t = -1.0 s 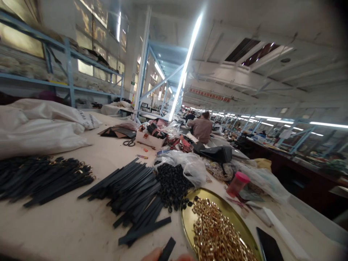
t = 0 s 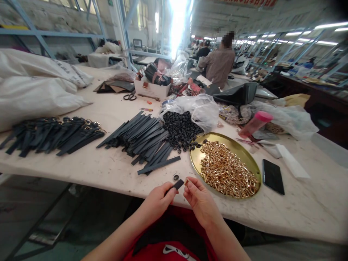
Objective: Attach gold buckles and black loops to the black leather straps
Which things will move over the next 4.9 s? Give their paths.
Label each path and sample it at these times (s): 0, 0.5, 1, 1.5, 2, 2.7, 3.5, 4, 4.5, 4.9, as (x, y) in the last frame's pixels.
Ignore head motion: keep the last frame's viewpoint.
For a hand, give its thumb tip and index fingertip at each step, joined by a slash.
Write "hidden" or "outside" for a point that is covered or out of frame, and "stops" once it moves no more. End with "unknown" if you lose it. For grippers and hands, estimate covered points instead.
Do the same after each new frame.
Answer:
black leather strap: (175, 187) (178, 193) (182, 190) (183, 194) (177, 192) (167, 168) (170, 191) (175, 196) (172, 193) (177, 196)
gold buckle: (186, 183) (185, 186) (178, 192) (177, 194) (172, 191) (171, 190) (171, 188) (178, 187) (186, 186) (190, 191)
small black loop: hidden hidden hidden hidden hidden (178, 162) (178, 185) (179, 196) (176, 192) (180, 195)
left hand: (177, 190)/(178, 198) (181, 195)/(181, 200) (181, 195)/(179, 200) (180, 195)/(176, 203) (178, 195)/(178, 191) (169, 170)/(167, 176) (170, 195)/(176, 190) (175, 194)/(170, 187) (177, 195)/(177, 193) (179, 200)/(177, 198)
right hand: (188, 184)/(187, 180) (187, 188)/(187, 183) (183, 192)/(182, 190) (183, 196)/(181, 197) (184, 186)/(181, 194) (178, 160)/(179, 164) (178, 185)/(179, 185) (179, 192)/(174, 192) (179, 186)/(184, 189) (182, 191)/(183, 191)

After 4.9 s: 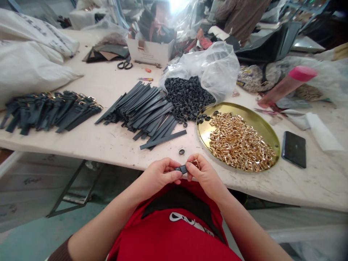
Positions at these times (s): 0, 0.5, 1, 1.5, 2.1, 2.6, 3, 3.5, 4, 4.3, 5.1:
black leather strap: (180, 170) (183, 187) (185, 187) (184, 177) (185, 183) (189, 199) (179, 199) (184, 187) (188, 172) (192, 171) (191, 198)
gold buckle: (195, 164) (200, 188) (197, 189) (197, 180) (200, 186) (208, 201) (196, 201) (199, 190) (203, 176) (203, 182) (207, 199)
small black loop: (184, 169) (185, 187) (184, 188) (184, 178) (185, 184) (190, 200) (181, 201) (187, 187) (191, 176) (194, 170) (192, 199)
left hand: (182, 174)/(181, 171) (185, 189)/(186, 182) (182, 192)/(187, 186) (184, 180)/(179, 190) (186, 187)/(180, 197) (187, 196)/(179, 213) (182, 211)/(178, 219) (187, 192)/(186, 204) (191, 175)/(189, 184) (193, 170)/(190, 182) (193, 205)/(191, 222)
right hand: (186, 164)/(188, 164) (189, 184)/(186, 187) (188, 185)/(185, 185) (189, 175)/(185, 171) (190, 181)/(184, 175) (196, 199)/(187, 190) (187, 198)/(177, 188) (190, 184)/(182, 178) (194, 172)/(187, 167) (198, 166)/(190, 161) (198, 193)/(188, 180)

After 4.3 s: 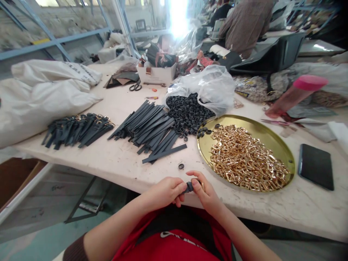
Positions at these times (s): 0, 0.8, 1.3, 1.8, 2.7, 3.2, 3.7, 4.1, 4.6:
black leather strap: (188, 187) (184, 213) (173, 178) (166, 178) stops
gold buckle: (198, 199) (198, 216) hidden hidden (197, 175) stops
small black loop: (189, 187) (185, 212) (188, 176) stops
black leather strap: (165, 154) (165, 154) (175, 150) (167, 164) (163, 199) (155, 192) (152, 190) (151, 198) (155, 210)
small black loop: (181, 166) (181, 166) (181, 166) (181, 166) (181, 166) (180, 167) (181, 162) (174, 170) (180, 176)
left hand: (187, 187)/(184, 199) (183, 224)/(181, 242) (172, 153)/(170, 151) (159, 165)/(162, 164) (154, 179)/(154, 182) (153, 175)/(152, 176) (151, 171)/(152, 169) (152, 181)/(157, 175) (156, 185)/(166, 180)
right hand: (193, 182)/(187, 177) (189, 212)/(181, 197) (192, 173)/(192, 170) (180, 164)/(184, 176) (162, 223)/(167, 228) (179, 168)/(178, 166) (175, 163)/(177, 162) (168, 171)/(172, 171) (175, 176)/(176, 177)

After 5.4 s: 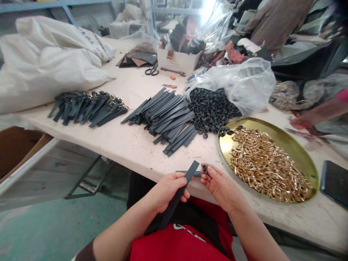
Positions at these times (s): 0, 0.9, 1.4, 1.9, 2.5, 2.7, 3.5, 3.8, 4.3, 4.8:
black leather strap: (178, 194) (193, 182) (199, 182) (200, 164) (204, 167) (203, 168) (198, 162) (204, 165) (202, 173) (201, 178)
small black loop: (204, 169) (208, 175) (206, 181) hidden hidden hidden hidden hidden hidden hidden
gold buckle: hidden hidden hidden hidden hidden hidden (207, 157) (209, 161) (198, 177) (196, 184)
left hand: (188, 180)/(192, 183) (192, 185)/(197, 189) (201, 186)/(201, 177) (197, 166)/(195, 175) (203, 171)/(200, 179) (202, 174)/(197, 182) (197, 165)/(195, 173) (203, 171)/(200, 177) (199, 177)/(197, 186) (197, 184)/(193, 191)
right hand: (207, 168)/(203, 165) (207, 177)/(203, 173) (200, 187)/(200, 172) (237, 133)/(236, 135) (232, 136)/(234, 135) (226, 134)/(228, 135) (209, 155)/(207, 155) (209, 161)/(207, 163) (205, 172)/(201, 177) (199, 186)/(198, 179)

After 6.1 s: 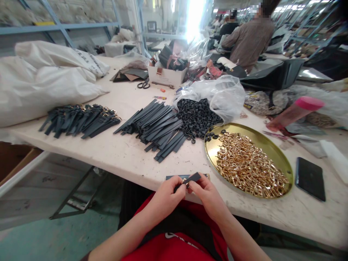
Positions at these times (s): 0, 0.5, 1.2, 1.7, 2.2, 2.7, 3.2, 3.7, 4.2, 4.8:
black leather strap: (189, 181) (189, 180) (188, 176) (179, 159) (178, 157) (184, 175) (181, 179) (181, 182) (187, 197) (192, 188)
gold buckle: (185, 182) (183, 180) (182, 176) (181, 175) (180, 173) (179, 172) (189, 175) (200, 178) hidden hidden
small black loop: (193, 141) (193, 141) (193, 141) (190, 139) (183, 153) (186, 174) (187, 180) (186, 182) hidden hidden
left hand: (184, 186)/(186, 193) (184, 183)/(183, 191) (186, 179)/(181, 186) (179, 161)/(181, 163) (177, 158)/(177, 165) (178, 175)/(180, 169) (181, 179)/(177, 179) (184, 189)/(187, 183) (189, 205)/(193, 197) (194, 193)/(192, 201)
right hand: (189, 181)/(189, 184) (188, 181)/(190, 184) (187, 178)/(189, 179) (192, 140)/(190, 140) (184, 146)/(182, 153) (183, 166)/(183, 171) (186, 175)/(182, 182) (189, 178)/(192, 177) (191, 197)/(189, 199) (196, 184)/(192, 184)

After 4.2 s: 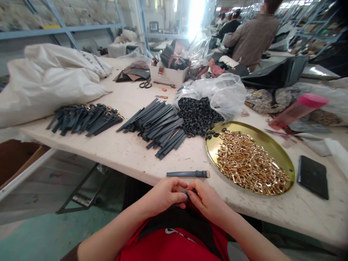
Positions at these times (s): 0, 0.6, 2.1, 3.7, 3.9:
black leather strap: (186, 192) (191, 183) (190, 173) stops
black leather strap: (173, 147) (173, 147) (168, 172) hidden (187, 159)
left hand: (187, 199)/(191, 191) (192, 187)/(190, 195) (172, 169)/(177, 162) unknown
right hand: (189, 192)/(188, 194) (195, 179)/(191, 180) (187, 140)/(188, 141) (215, 146)/(214, 147) (219, 146)/(221, 146)

